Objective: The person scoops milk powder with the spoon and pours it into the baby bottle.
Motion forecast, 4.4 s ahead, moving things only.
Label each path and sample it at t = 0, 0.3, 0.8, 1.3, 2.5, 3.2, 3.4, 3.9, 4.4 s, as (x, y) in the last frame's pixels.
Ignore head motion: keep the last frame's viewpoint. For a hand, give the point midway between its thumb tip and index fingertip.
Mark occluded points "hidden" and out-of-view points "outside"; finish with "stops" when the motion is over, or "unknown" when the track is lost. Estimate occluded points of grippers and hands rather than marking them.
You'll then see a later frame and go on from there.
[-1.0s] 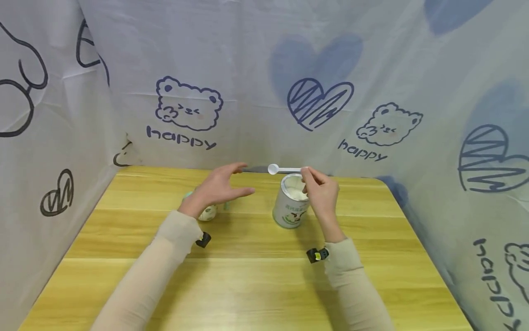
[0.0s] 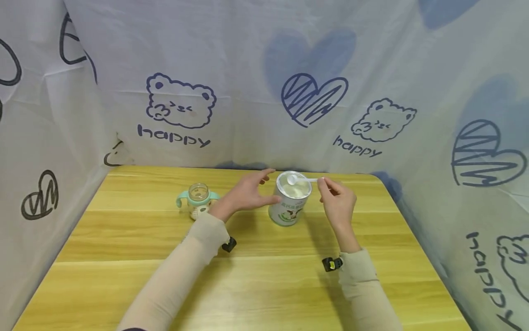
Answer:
white plastic measuring spoon: (303, 180) (302, 185) (299, 187) (296, 190) (296, 196) (300, 187) (300, 186) stops
right hand: (315, 178) (311, 182) (301, 185) (298, 190) (298, 192) (308, 184) (310, 184) (312, 183) (315, 182)

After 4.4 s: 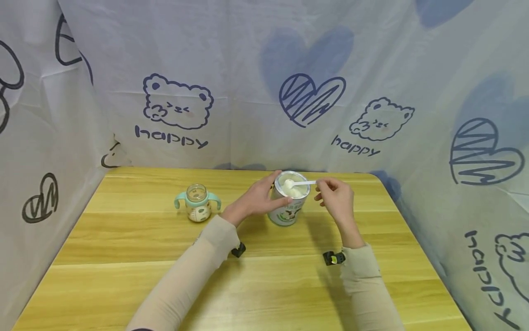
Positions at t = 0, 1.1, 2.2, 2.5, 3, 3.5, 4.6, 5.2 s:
white plastic measuring spoon: (301, 183) (298, 175) (260, 173) (252, 172) (236, 172) (220, 177) (207, 184) (205, 187)
right hand: (313, 181) (313, 174) (275, 171) (266, 169) (251, 169) (234, 172) (217, 179) (214, 184)

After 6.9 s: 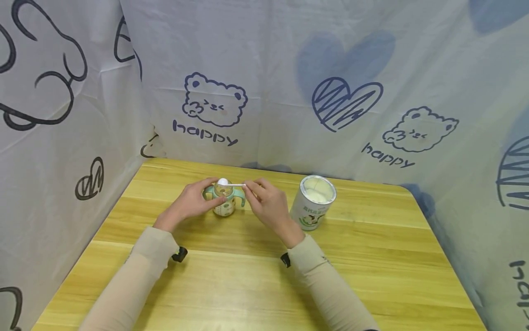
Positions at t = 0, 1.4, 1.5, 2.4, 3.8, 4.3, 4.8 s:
white plastic measuring spoon: (232, 185) (256, 177) (261, 174) (303, 172) (331, 188) (329, 191) (325, 192)
left hand: (223, 187) (228, 185) (231, 183) (262, 178) (304, 188) (310, 186) (310, 186)
right hand: (243, 185) (272, 173) (276, 173) (318, 173) (344, 187) (338, 189) (329, 192)

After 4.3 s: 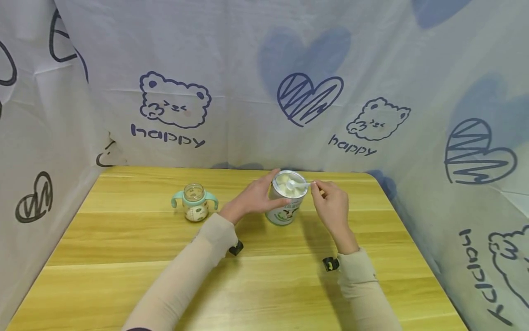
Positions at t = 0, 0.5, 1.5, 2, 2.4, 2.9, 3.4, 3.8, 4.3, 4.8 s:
white plastic measuring spoon: (300, 186) (296, 186) (295, 191) (293, 195) (293, 195) (296, 192) (299, 188) (297, 191) (293, 193) (293, 195)
right hand: (308, 182) (300, 186) (298, 189) (295, 193) (295, 193) (303, 186) (309, 182) (303, 183) (293, 188) (295, 194)

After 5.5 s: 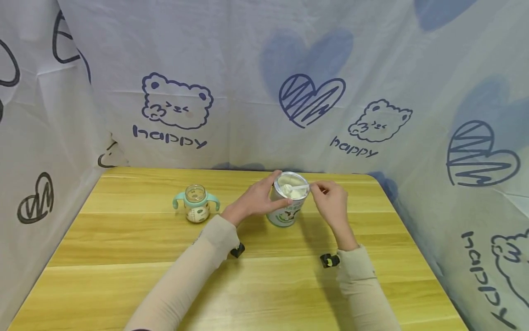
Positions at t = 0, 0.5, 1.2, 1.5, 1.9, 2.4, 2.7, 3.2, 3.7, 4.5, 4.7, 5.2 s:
white plastic measuring spoon: (298, 188) (299, 184) (299, 178) (292, 177) (276, 176) (257, 177) (248, 179) (233, 182) (224, 185) (214, 185) (212, 185) (209, 186)
left hand: (284, 184) (283, 184) (276, 182) (269, 181) (253, 180) (229, 180) (216, 181) (202, 187) (197, 194) stops
right hand: (308, 184) (311, 181) (314, 177) (308, 175) (292, 174) (274, 175) (264, 175) (250, 178) (241, 181) (230, 180) (228, 180) (223, 181)

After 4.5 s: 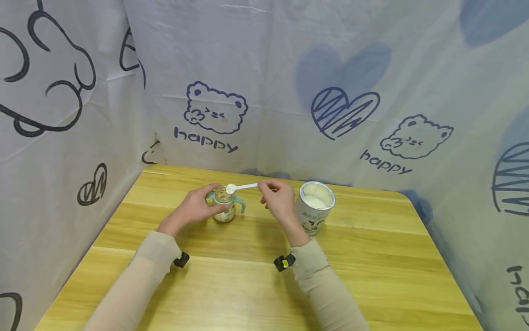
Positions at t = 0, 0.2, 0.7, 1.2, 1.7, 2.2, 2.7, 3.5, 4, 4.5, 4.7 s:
white plastic measuring spoon: (242, 187) (240, 186) (238, 188) (236, 188) (235, 188) (232, 191) (232, 192) stops
right hand: (257, 184) (256, 184) (251, 184) (249, 186) (246, 188) (243, 193) (242, 194) (242, 198) (241, 200) stops

